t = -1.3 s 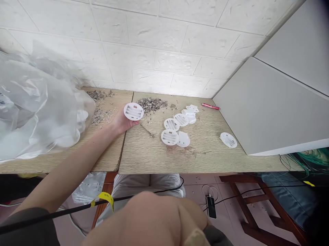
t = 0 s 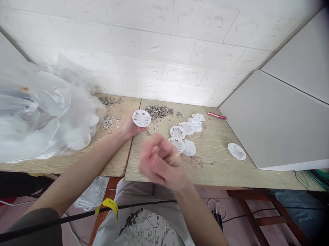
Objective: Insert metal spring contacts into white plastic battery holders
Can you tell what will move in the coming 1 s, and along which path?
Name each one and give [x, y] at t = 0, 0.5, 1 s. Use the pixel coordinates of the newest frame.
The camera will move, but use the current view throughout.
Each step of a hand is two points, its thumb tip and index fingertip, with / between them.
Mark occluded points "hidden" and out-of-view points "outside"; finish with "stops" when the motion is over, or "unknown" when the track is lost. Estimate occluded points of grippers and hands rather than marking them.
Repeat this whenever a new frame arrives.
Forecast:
thin metal tool: [153, 136] [149, 133] [156, 126]
right hand: [151, 157]/[135, 163] [148, 133]/[151, 135] [154, 126]/[153, 127]

